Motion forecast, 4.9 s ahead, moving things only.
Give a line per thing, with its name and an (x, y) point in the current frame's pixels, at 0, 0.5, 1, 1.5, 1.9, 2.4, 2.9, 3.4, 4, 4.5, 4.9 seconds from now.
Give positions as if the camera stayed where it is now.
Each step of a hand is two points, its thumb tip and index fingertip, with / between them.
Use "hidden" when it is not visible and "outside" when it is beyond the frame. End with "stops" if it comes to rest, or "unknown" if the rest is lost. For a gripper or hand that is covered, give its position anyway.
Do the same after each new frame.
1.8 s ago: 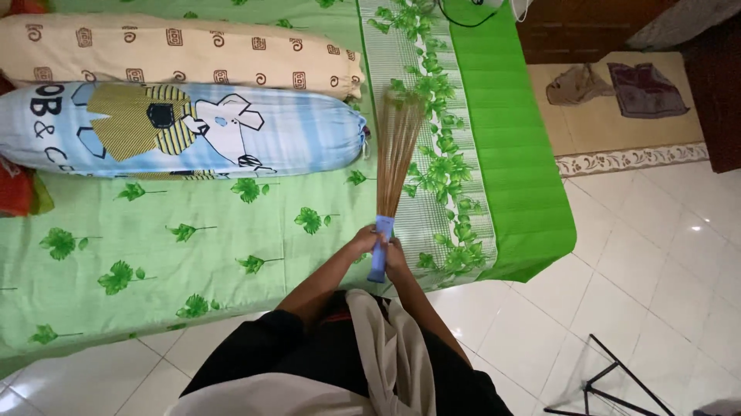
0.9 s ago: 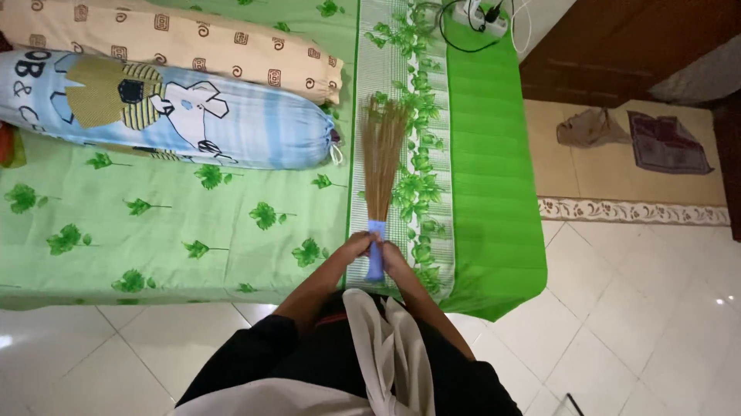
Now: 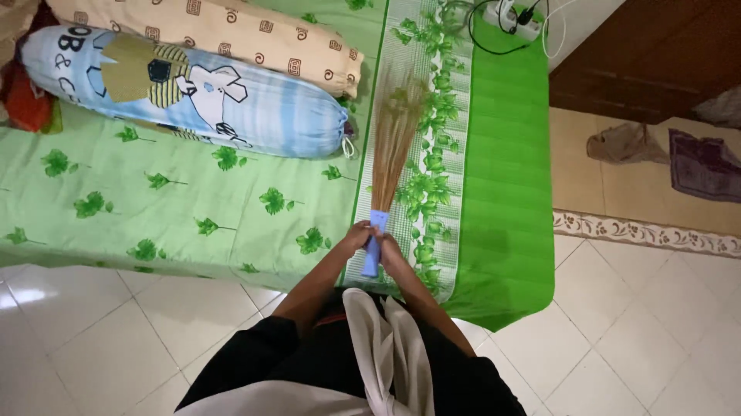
stick broom with blue handle: (386, 183) (378, 185) (381, 184) (410, 187) (445, 196) (450, 205) (444, 195) (426, 194) (431, 198) (462, 199) (489, 211)
left hand: (382, 226)/(383, 225) (377, 223)/(377, 230) (373, 227)/(374, 230) (415, 222)/(412, 231) (451, 233)/(442, 241) (449, 244)/(440, 249) (453, 231)/(447, 239) (429, 239)/(427, 241) (426, 233)/(424, 243) (461, 241)/(456, 248) (499, 254)/(494, 261)
right hand: (376, 227)/(372, 230) (371, 226)/(364, 234) (369, 229)/(362, 234) (403, 230)/(398, 231) (432, 240)/(422, 241) (441, 247)/(429, 254) (434, 240)/(424, 243) (421, 241)/(409, 249) (409, 251)/(405, 256) (446, 252)/(434, 255) (474, 259)/(465, 264)

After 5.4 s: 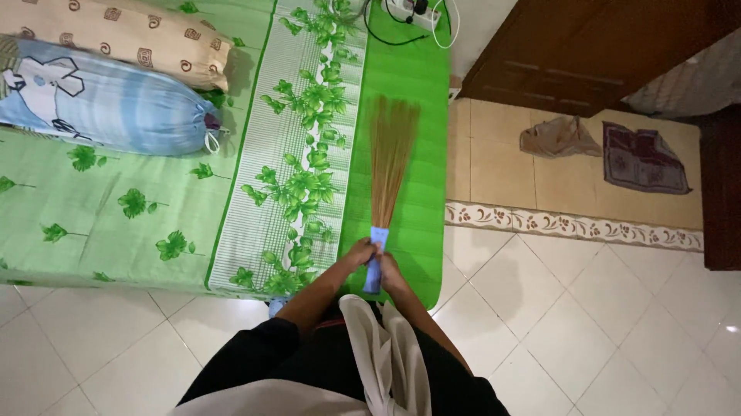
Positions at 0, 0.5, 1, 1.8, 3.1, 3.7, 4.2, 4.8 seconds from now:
stick broom with blue handle: (386, 198) (395, 195) (399, 190) (355, 188) (285, 170) (280, 216) (264, 239) (256, 235)
left hand: (387, 239)/(385, 246) (394, 238)/(388, 238) (394, 232)/(393, 231) (352, 230)/(350, 232) (287, 237)/(288, 234) (294, 276)/(293, 276) (295, 309)/(291, 308) (271, 320)/(271, 315)
right hand: (377, 248)/(371, 253) (382, 245)/(375, 252) (384, 242)/(377, 245) (351, 235)/(341, 243) (287, 246)/(291, 243) (295, 286)/(298, 279) (293, 320)/(297, 312) (270, 330)/(272, 319)

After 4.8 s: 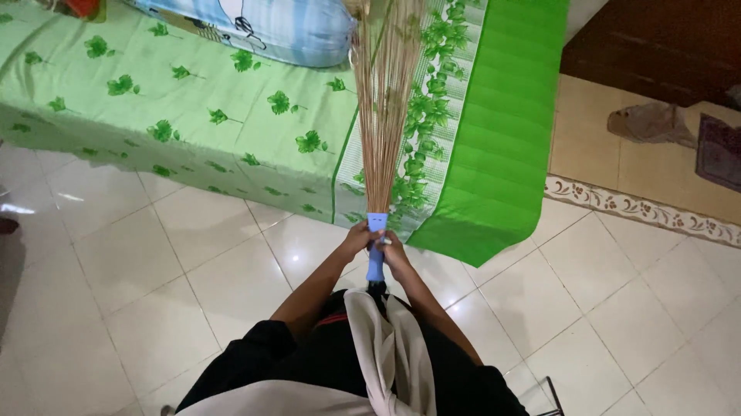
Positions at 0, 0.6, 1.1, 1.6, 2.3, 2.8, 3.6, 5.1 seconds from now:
stick broom with blue handle: (380, 153) (380, 192) (376, 201) (383, 200) (421, 173) (457, 187) (487, 185) (470, 198)
left hand: (384, 230)/(383, 227) (373, 238)/(374, 238) (372, 243)/(370, 243) (371, 245)/(373, 244) (407, 247)/(405, 243) (432, 253)/(429, 253) (464, 251)/(463, 245) (426, 243)/(423, 242)
right hand: (377, 241)/(378, 233) (365, 244)/(364, 244) (363, 253)/(355, 255) (362, 252)/(358, 255) (400, 254)/(402, 250) (426, 256)/(426, 255) (454, 257)/(450, 257) (419, 245)/(412, 241)

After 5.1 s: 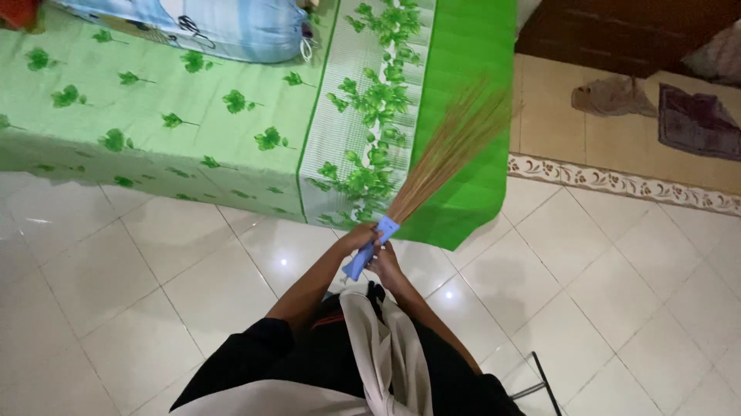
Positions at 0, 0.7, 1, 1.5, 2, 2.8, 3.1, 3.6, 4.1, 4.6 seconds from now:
stick broom with blue handle: (424, 183) (370, 171) (326, 173) (319, 160) (321, 150) (344, 127) (351, 76) (347, 99) (385, 41) (370, 33)
left hand: (386, 232)/(385, 231) (339, 220)/(342, 211) (325, 210)/(327, 214) (315, 211)/(316, 205) (317, 210)/(319, 202) (344, 187)/(349, 190) (345, 156)/(349, 149) (352, 147)/(347, 152) (334, 171)/(333, 171) (301, 156)/(303, 156)
right hand: (378, 234)/(372, 232) (331, 229)/(331, 224) (322, 218)/(319, 221) (315, 219)/(315, 223) (319, 218)/(319, 220) (345, 193)/(344, 192) (345, 164)/(345, 170) (351, 153)/(349, 156) (371, 115)/(370, 118) (431, 24)/(424, 36)

